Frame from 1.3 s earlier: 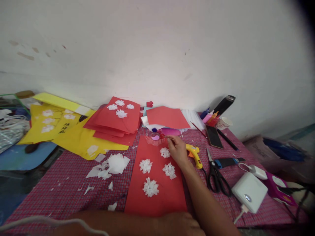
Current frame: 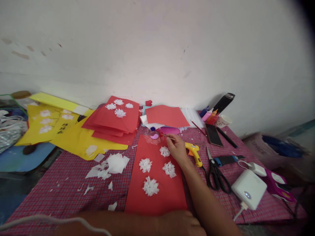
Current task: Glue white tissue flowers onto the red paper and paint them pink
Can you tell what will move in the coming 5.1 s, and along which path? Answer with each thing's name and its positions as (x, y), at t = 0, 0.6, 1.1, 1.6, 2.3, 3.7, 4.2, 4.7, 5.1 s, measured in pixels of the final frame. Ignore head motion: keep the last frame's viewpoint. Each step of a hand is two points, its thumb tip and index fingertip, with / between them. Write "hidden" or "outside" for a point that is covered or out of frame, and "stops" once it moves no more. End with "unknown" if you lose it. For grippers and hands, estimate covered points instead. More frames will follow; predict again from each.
wooden-handled paintbrush: (168, 136) (167, 136) (168, 136) (167, 136) (167, 136) (163, 131) stops
right hand: (168, 138)/(165, 137) (169, 138)/(166, 137) (169, 138)/(167, 137) (168, 139)/(166, 138) (168, 139)/(165, 137) (164, 132)/(162, 135) (164, 131)/(162, 133) (166, 131)/(165, 135) (164, 132)/(162, 135)

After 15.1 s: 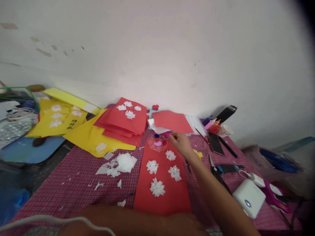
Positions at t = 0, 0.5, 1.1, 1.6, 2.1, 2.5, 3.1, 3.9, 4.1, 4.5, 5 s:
wooden-handled paintbrush: (170, 135) (170, 136) (173, 137) (174, 138) (172, 138) (173, 140) (173, 142) (177, 142) (179, 142) (179, 144) (176, 145)
right hand: (171, 136)/(169, 139) (171, 137)/(169, 140) (174, 137)/(171, 141) (173, 138)/(171, 142) (172, 139)/(170, 142) (172, 141)/(170, 142) (173, 145)/(170, 145) (177, 144)/(176, 144) (182, 142)/(181, 144) (182, 142)/(182, 145) (175, 146)/(175, 145)

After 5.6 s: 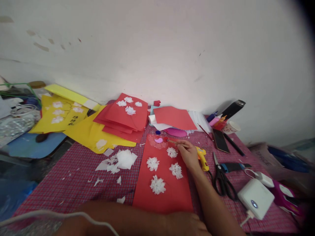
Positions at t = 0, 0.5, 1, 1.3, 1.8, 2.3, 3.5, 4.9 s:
wooden-handled paintbrush: (178, 143) (180, 142) (181, 143) (169, 153) (165, 160) (165, 159) (164, 158) (171, 161)
right hand: (178, 145)/(177, 143) (180, 145)/(179, 142) (184, 145)/(183, 143) (174, 155)/(172, 154) (167, 161)/(164, 161) (167, 161)/(166, 160) (163, 160)/(161, 161) (173, 164)/(171, 163)

